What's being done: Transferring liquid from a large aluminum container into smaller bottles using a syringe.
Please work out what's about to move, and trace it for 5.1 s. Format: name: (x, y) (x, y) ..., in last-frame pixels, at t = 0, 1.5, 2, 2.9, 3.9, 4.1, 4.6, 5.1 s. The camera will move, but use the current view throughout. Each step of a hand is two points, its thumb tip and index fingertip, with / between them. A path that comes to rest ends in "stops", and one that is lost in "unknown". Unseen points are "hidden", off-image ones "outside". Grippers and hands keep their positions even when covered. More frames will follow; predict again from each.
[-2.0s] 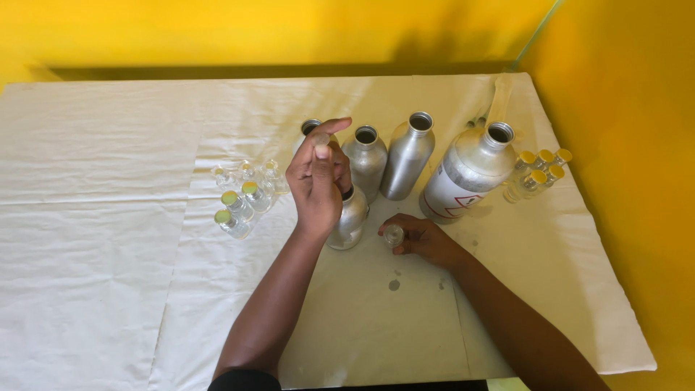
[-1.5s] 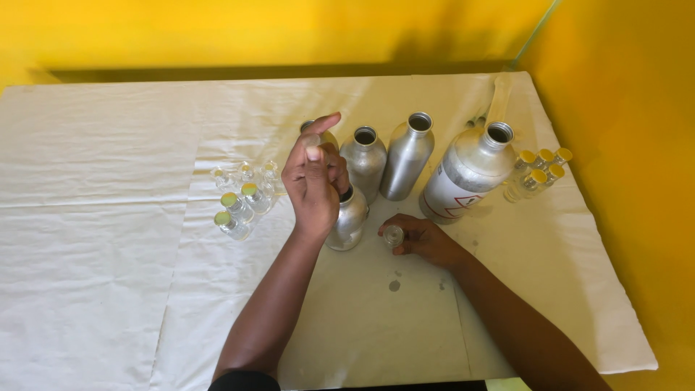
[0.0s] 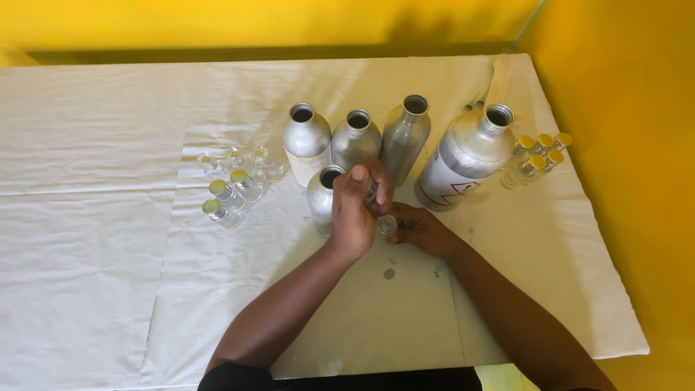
clear plastic syringe: (369, 190) (369, 195) (371, 195) (294, 151) (336, 129) (335, 133) (338, 124) (357, 133)
left hand: (356, 162)/(382, 201) (363, 163)/(375, 206) (365, 161)/(377, 206) (291, 156)/(275, 141) (335, 129)/(326, 123) (343, 132)/(328, 125) (340, 126)/(337, 119) (360, 134)/(381, 143)
right hand: (388, 244)/(378, 228) (390, 245)/(378, 224) (389, 245)/(378, 225) (391, 245)/(378, 222) (389, 243)/(375, 220) (389, 234)/(378, 211) (385, 229)/(390, 204) (382, 227)/(387, 203)

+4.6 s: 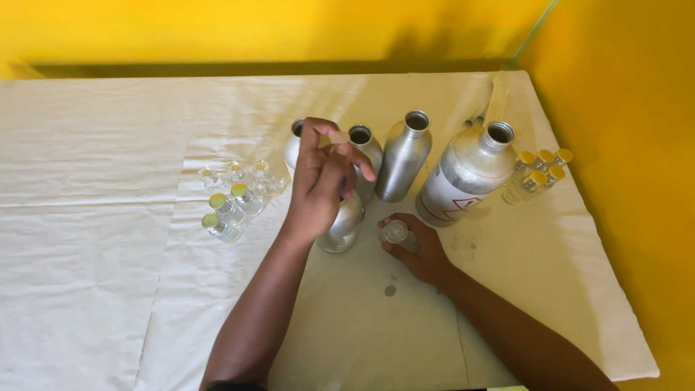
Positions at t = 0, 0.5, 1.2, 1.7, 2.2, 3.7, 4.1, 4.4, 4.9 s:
clear plastic syringe: (338, 142) (356, 152) (353, 158) (344, 158) (310, 152) (244, 192) (293, 231) (335, 210) (350, 204)
left hand: (339, 144)/(336, 137) (359, 152)/(379, 161) (349, 155)/(368, 155) (344, 151)/(366, 157) (301, 151)/(333, 137) (176, 212)/(246, 182) (244, 224)/(317, 240) (307, 188)/(348, 219) (330, 181)/(360, 213)

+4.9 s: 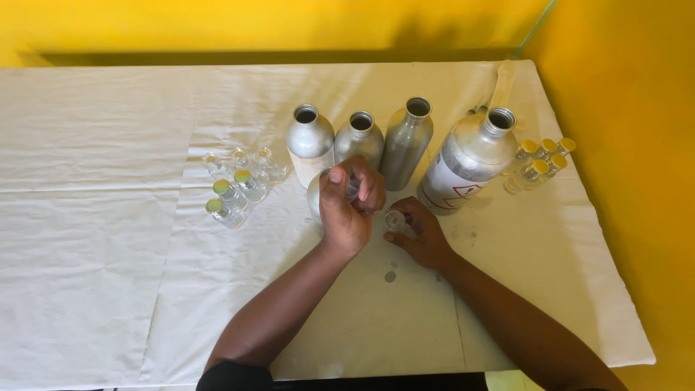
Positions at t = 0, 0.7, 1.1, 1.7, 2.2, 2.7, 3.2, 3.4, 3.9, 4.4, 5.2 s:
clear plastic syringe: (353, 190) (355, 192) (352, 194) (352, 196) (355, 196) (357, 192) (291, 193) (269, 176) (328, 129) (341, 136) (325, 126)
left hand: (333, 167)/(363, 200) (337, 165)/(365, 203) (331, 169)/(362, 205) (337, 170)/(362, 208) (341, 170)/(366, 209) (344, 164)/(374, 202) (277, 199)/(272, 181) (259, 180)/(257, 160) (321, 132)/(349, 137) (341, 138)/(359, 148) (319, 128)/(347, 132)
right hand: (385, 235)/(391, 213) (385, 236)/(389, 213) (387, 236)/(392, 214) (385, 240)/(389, 217) (385, 240)/(389, 217) (384, 242)/(388, 218) (393, 229)/(398, 210) (395, 227)/(399, 211) (394, 222)/(394, 208) (392, 224)/(391, 209) (389, 226)/(390, 209)

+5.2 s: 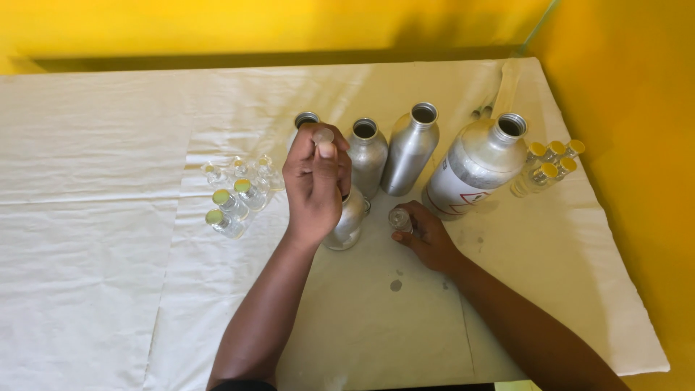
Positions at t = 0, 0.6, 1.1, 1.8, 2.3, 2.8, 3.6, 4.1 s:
clear plastic syringe: (325, 140) (321, 140) (321, 146) (335, 167) (316, 192) (307, 234) (357, 211) (361, 215)
small uncapped clear glass bottle: (400, 220) (399, 219) (399, 223) (399, 225) (403, 225) (416, 222) (408, 237) (408, 238)
left hand: (318, 143)/(348, 146) (312, 142)/(345, 135) (312, 146)/(346, 130) (319, 141)/(353, 176) (292, 189)/(341, 190) (265, 236)/(331, 244) (333, 194)/(373, 222) (340, 196)/(377, 226)
right hand: (392, 235)/(393, 217) (392, 232)/(392, 216) (392, 234)/(392, 216) (390, 237)/(390, 216) (397, 238)/(393, 216) (400, 224)/(411, 212) (392, 239)/(400, 233) (392, 241)/(400, 235)

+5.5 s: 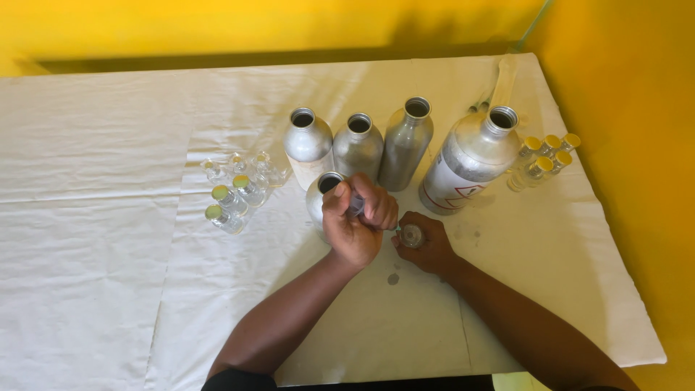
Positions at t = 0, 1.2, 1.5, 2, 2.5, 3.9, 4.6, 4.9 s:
clear plastic syringe: (357, 205) (320, 141) (323, 127) (340, 129) (314, 135) (307, 146) (312, 146) (319, 145)
small uncapped clear glass bottle: (410, 236) (413, 232) (412, 231) (415, 216) stops
left hand: (337, 183)/(368, 215) (317, 142)/(342, 148) (319, 127)/(344, 134) (338, 130)/(360, 139) (310, 132)/(340, 124) (298, 145)/(332, 135) (304, 148)/(335, 136) (315, 149)/(343, 139)
right hand: (398, 236)/(402, 231) (393, 235)/(402, 234) (393, 233)/(403, 232) (394, 221)/(403, 222) (392, 219)/(403, 220) (396, 219)/(405, 220) stops

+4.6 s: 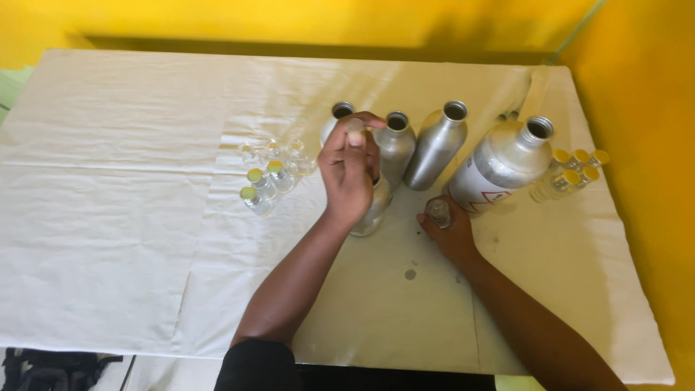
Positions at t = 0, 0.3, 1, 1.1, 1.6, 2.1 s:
left hand: (350, 131)/(378, 123) (360, 133)/(386, 126) (365, 128)/(390, 121) (365, 128)/(393, 120) (361, 129)/(390, 121) (354, 133)/(381, 124)

